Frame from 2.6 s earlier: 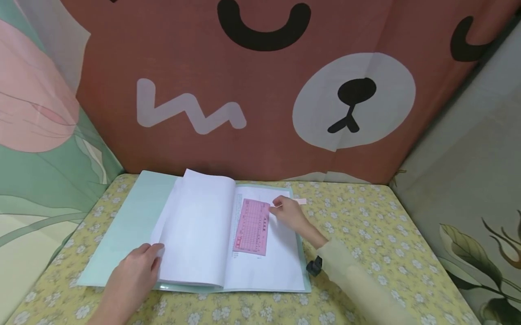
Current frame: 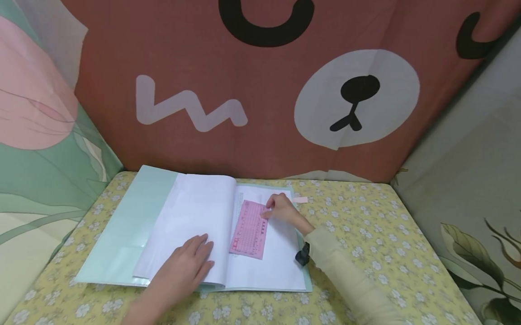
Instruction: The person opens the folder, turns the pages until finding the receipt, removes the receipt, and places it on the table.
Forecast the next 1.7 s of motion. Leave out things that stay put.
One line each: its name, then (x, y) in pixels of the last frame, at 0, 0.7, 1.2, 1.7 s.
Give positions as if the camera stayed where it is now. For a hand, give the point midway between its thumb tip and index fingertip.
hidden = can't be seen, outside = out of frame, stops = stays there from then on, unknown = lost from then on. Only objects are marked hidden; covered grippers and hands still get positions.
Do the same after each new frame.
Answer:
pink receipt: (250, 229) (257, 221) (288, 216) (324, 223)
left hand: (214, 254) (232, 255) (227, 252) (224, 250)
right hand: (266, 212) (271, 205) (299, 196) (334, 203)

